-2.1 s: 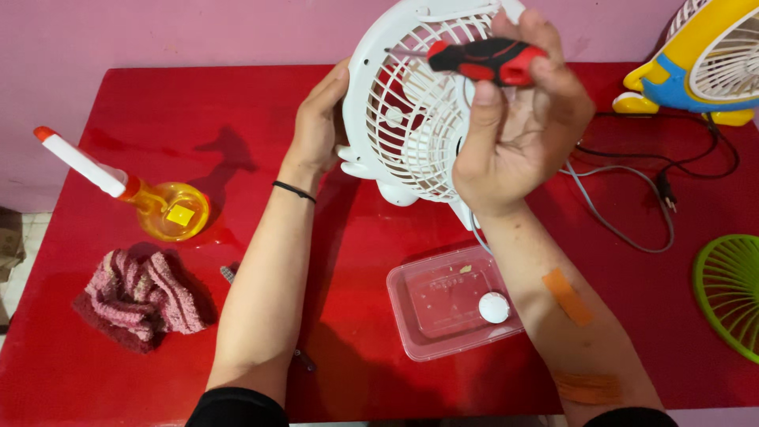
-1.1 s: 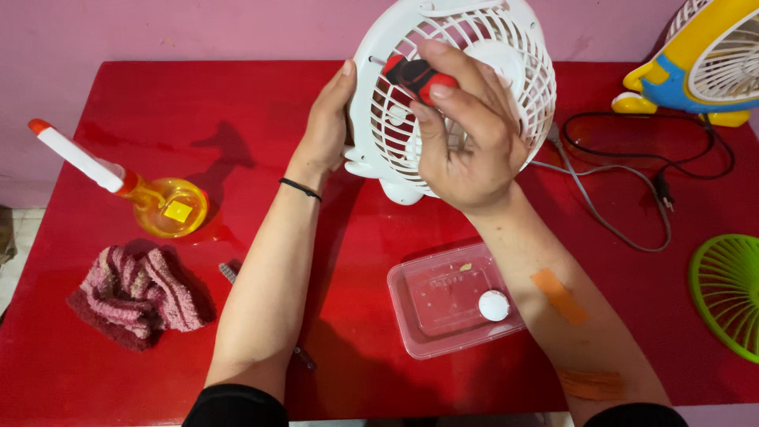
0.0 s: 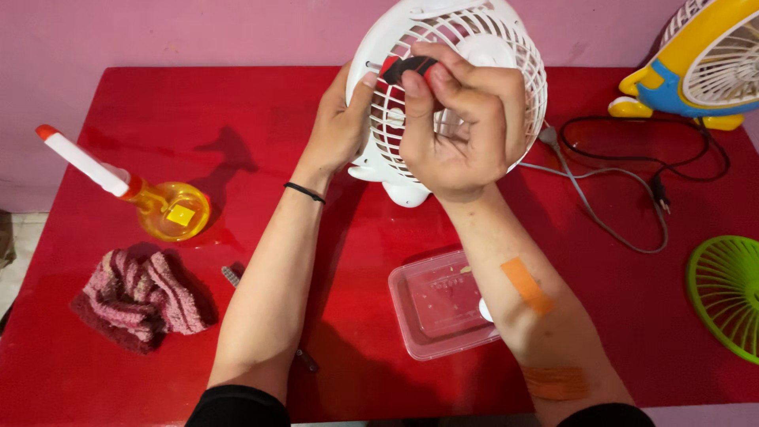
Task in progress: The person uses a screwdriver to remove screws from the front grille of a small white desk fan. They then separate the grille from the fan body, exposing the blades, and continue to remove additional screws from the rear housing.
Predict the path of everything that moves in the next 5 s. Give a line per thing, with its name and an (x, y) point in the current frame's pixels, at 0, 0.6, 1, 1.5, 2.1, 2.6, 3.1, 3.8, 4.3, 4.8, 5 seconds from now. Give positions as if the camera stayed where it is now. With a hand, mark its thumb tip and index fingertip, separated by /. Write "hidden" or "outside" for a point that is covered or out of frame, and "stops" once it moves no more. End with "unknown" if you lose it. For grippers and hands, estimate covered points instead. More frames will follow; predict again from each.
red and black screwdriver: (406, 70) (417, 53) (421, 44) (448, 46) (416, 70) (420, 70) (409, 75) (416, 90) (425, 88) (430, 85) (427, 91)
right hand: (418, 67)/(443, 74) (419, 47)/(445, 32) (444, 51)/(457, 15) (478, 55)/(500, 24) (417, 82)/(446, 61) (426, 82)/(456, 70) (387, 92)/(421, 85) (377, 120)/(442, 108) (395, 129)/(439, 119) (423, 104)/(463, 91) (402, 123)/(452, 112)

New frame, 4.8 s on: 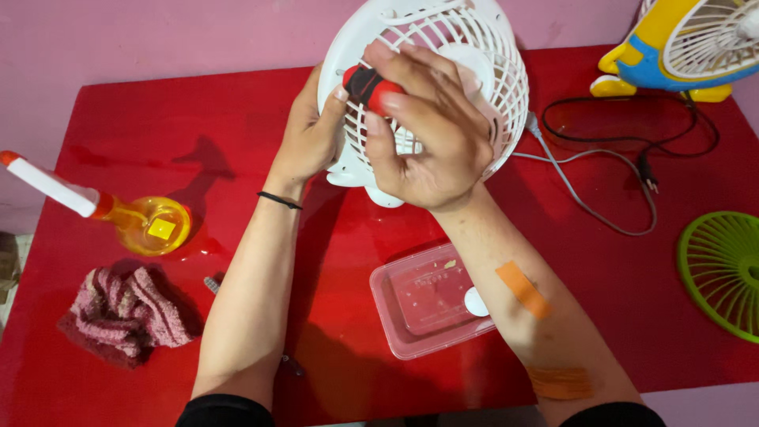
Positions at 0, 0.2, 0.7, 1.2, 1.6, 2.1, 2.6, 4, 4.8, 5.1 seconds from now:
red and black screwdriver: (368, 89) (365, 96) (366, 97) (372, 90) (375, 97) (368, 93) (360, 106) (542, 34) (542, 37) (534, 41)
left hand: (342, 89)/(352, 54) (340, 86)/(350, 55) (340, 88)/(350, 55) (340, 86)/(350, 52) (342, 84)/(354, 54) (340, 86)/(350, 51) (311, 72)/(344, 52) (317, 80)/(358, 76) (318, 81)/(358, 79) (316, 80)/(356, 72)
right hand: (367, 109)/(399, 93) (348, 129)/(390, 116) (343, 123)/(383, 120) (362, 111)/(393, 111) (350, 119)/(402, 117) (371, 112)/(380, 69) (365, 123)/(369, 78) (543, 61)/(638, 39) (540, 68)/(628, 48) (532, 61)/(619, 44)

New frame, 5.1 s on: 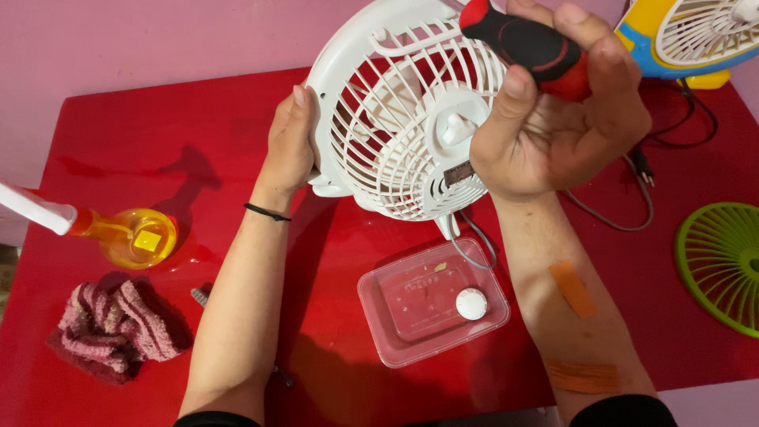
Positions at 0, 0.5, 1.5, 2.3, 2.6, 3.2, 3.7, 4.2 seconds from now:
red and black screwdriver: (519, 42) (506, 44) (507, 24) (672, 14) (650, 21) (602, 29) (547, 35) (525, 33)
white desk fan body with blades: (410, 113) (414, 116) (413, 110) (417, 112) (396, 110) (382, 105) (383, 100) (377, 96)
left hand: (299, 88)/(342, 77) (323, 104)/(353, 76) (324, 106)/(350, 78) (316, 103)/(343, 69) (285, 93)/(318, 83) (258, 89)/(302, 82) (269, 95)/(298, 118) (275, 103)/(309, 87)
right hand: (519, 62)/(610, 43) (495, 71)/(585, 21) (514, 77)/(564, 61) (717, 31)/outside (714, 21)/outside (595, 51)/(716, 41) (523, 61)/(607, 43) (522, 65)/(590, 60)

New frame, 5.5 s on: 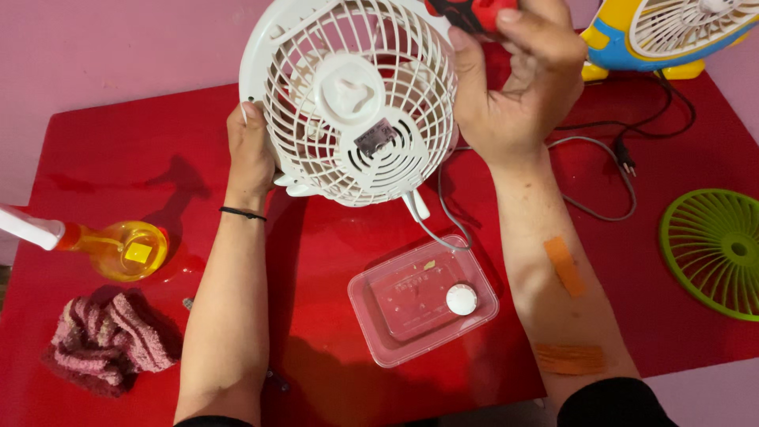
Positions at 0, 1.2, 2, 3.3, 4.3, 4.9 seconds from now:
red and black screwdriver: (465, 12) (486, 41) (501, 47) (420, 90) (464, 65) (466, 67)
white desk fan body with blades: (350, 95) (359, 109) (360, 112) (380, 123) (392, 108) (383, 107)
white front grille with yellow feet: hidden (350, 82) (351, 85) (325, 114) (283, 112) (254, 119)
left hand: (247, 107)/(287, 97) (231, 100)/(286, 79) (234, 97)/(286, 86) (327, 97)/(329, 111) (211, 67)/(240, 97) (174, 74)/(211, 91)
right hand: (458, 36)/(516, 21) (460, 50)/(451, 4) (458, 60)/(453, 3) (376, 158)/(394, 73) (416, 110)/(435, 45) (443, 76)/(434, 23)

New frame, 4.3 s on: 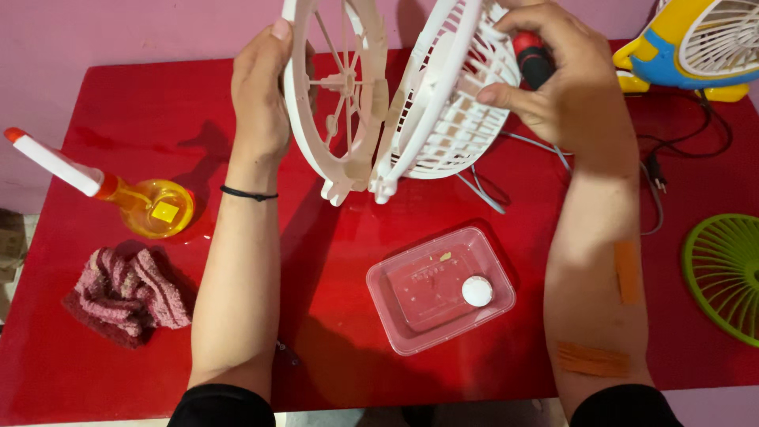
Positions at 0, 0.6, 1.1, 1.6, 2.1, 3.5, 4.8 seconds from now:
red and black screwdriver: (533, 59) (535, 61) (534, 68) (519, 68) (493, 77) (538, 40) (540, 99)
white desk fan body with blades: (448, 95) (440, 92) (445, 93) (438, 100) (423, 106) (442, 106) (384, 132)
white front grille with yellow feet: (337, 85) (306, 89) (302, 89) (302, 89) (286, 93) (251, 127) (251, 127)
left hand: (275, 29)/(297, 64) (236, 31)/(268, 54) (232, 32)/(261, 53) (207, 27)/(247, 52) (255, 44)/(267, 52) (358, 100)/(344, 83) (306, 92)/(310, 73)
right hand: (473, 99)/(507, 34) (508, 68)/(511, 11) (490, 93)/(522, 32) (468, 112)/(517, 32) (453, 98)/(483, 47) (520, 69)/(514, 14) (538, 101)/(528, 79)

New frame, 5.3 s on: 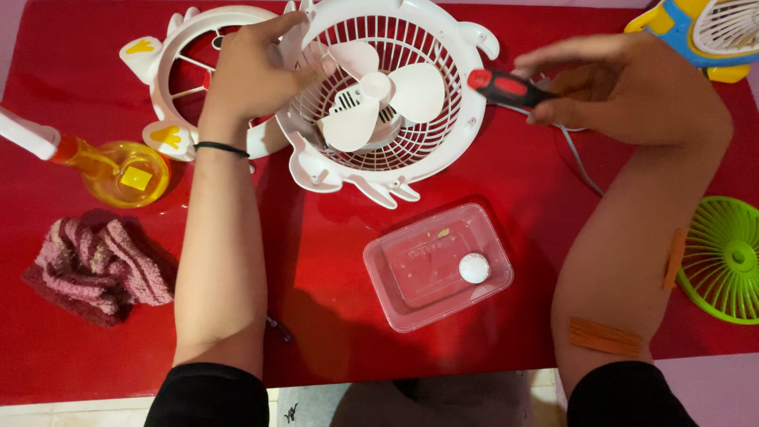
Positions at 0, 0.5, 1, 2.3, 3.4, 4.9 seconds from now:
red and black screwdriver: (516, 91) (514, 106) (507, 96) (530, 43) (494, 59) (521, 64)
left hand: (321, 72)/(296, 19) (312, 74)/(299, 19) (304, 60)/(299, 22) (305, 67)/(302, 17) (287, 69)/(299, 28) (298, 63)/(304, 32)
right hand: (543, 118)/(521, 68) (539, 126)/(518, 80) (536, 120)/(523, 72) (540, 57)/(522, 34) (500, 65)/(485, 61) (519, 58)/(533, 56)

